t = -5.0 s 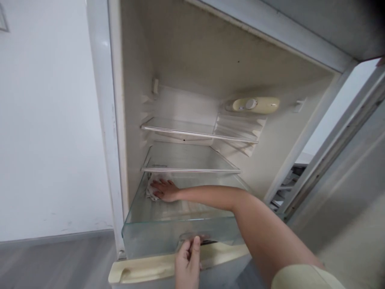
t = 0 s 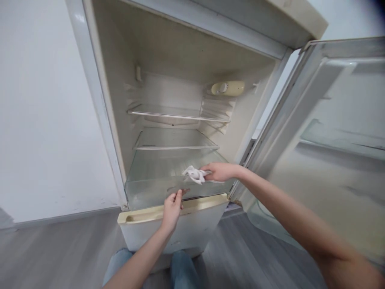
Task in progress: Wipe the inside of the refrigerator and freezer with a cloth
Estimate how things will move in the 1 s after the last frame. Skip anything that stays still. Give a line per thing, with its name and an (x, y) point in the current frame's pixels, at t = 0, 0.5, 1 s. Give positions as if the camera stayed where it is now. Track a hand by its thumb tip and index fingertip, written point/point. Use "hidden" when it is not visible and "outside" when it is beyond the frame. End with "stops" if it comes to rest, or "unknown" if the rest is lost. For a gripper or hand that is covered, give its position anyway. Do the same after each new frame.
white cleaning cloth: (194, 174) (243, 187) (223, 171)
clear plastic crisper drawer: (176, 178) (178, 165) (177, 157)
left hand: (181, 188)/(184, 200) (180, 173)/(182, 176) (176, 161)/(178, 165)
right hand: (204, 178)/(200, 180) (243, 192)/(241, 186) (220, 177)/(221, 171)

